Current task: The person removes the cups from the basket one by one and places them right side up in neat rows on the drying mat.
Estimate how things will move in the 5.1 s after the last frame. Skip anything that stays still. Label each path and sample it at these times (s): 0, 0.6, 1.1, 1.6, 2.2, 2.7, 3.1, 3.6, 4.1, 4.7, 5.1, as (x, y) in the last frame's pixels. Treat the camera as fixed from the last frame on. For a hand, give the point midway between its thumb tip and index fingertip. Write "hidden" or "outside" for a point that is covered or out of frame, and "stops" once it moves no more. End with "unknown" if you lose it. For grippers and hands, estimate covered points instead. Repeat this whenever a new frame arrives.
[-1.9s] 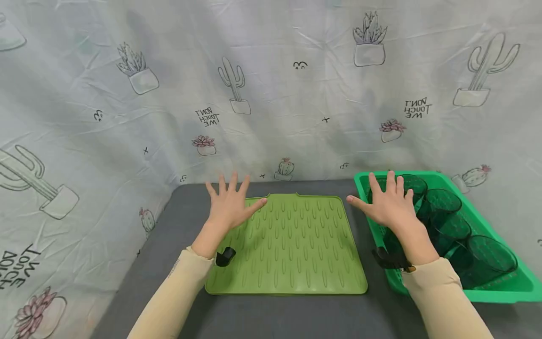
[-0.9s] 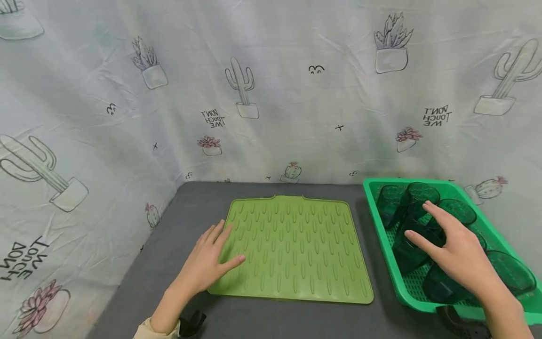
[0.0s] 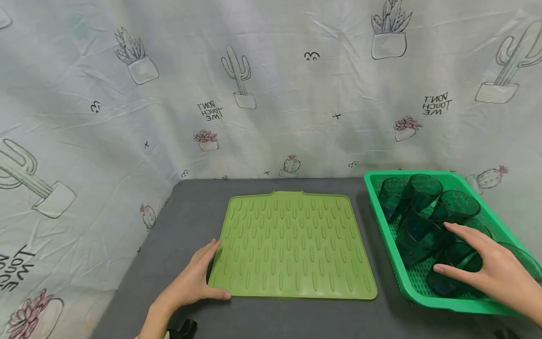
right hand: (443, 246) (433, 243) (431, 242) (425, 240) (419, 238) (418, 238) (415, 240) (417, 241) (420, 241) (417, 249) (421, 249)

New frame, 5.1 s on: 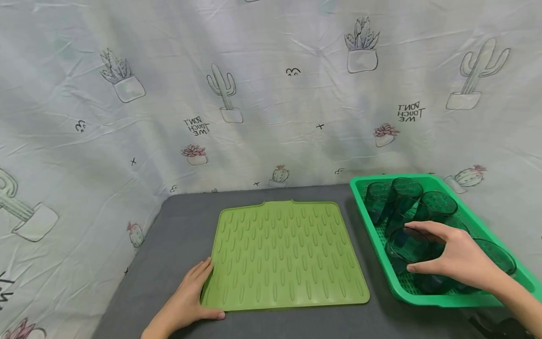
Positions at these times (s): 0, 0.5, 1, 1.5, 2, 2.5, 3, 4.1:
dark green translucent cup: (406, 249) (413, 237) (401, 221) (354, 214) (297, 229) (261, 215) (249, 209) (239, 214)
right hand: (406, 248) (415, 228) (402, 213) (353, 206) (292, 220) (258, 206) (244, 201) (234, 206)

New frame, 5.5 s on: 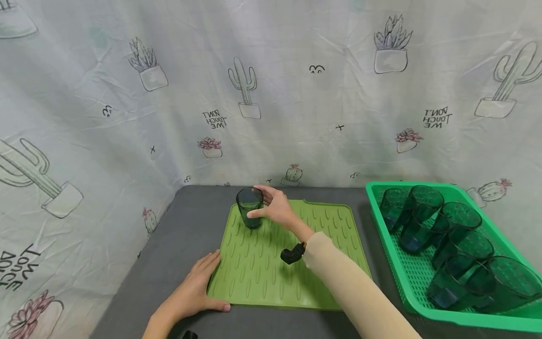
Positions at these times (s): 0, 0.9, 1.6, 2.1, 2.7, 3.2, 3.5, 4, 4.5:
right hand: (248, 200) (246, 199) (260, 207) (313, 221) (430, 257) (500, 282) (501, 283) (486, 284) (473, 278)

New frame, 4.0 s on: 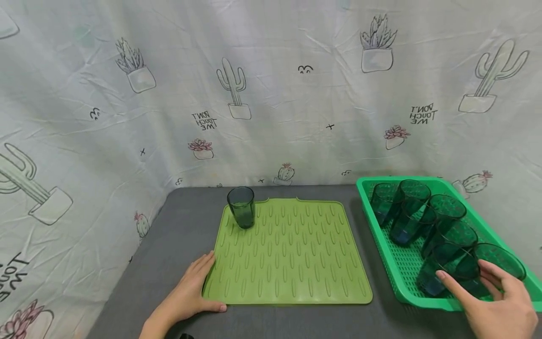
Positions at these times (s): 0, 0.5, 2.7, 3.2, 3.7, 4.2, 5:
dark green translucent cup: (445, 270) (439, 269) (418, 254) (418, 255) (418, 253) (423, 251) (443, 243)
right hand: (468, 269) (456, 263) (417, 245) (417, 244) (415, 246) (424, 244) (449, 236)

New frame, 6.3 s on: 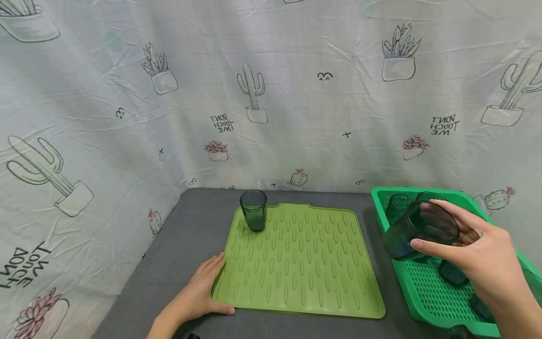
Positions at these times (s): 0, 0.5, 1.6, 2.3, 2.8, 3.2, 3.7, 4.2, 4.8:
dark green translucent cup: (420, 231) (387, 226) (326, 229) (300, 215) (288, 209) (283, 208) stops
right hand: (423, 222) (388, 217) (320, 219) (296, 205) (282, 201) (278, 201) stops

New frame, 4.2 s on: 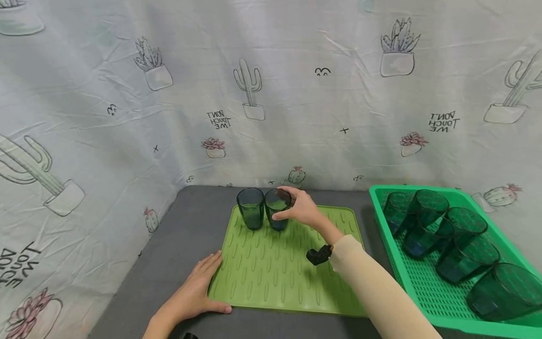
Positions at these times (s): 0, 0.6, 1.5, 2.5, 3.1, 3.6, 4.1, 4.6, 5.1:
right hand: (271, 203) (273, 202) (274, 202) (272, 202) (272, 202) (272, 205) (272, 205) (284, 194) (295, 199)

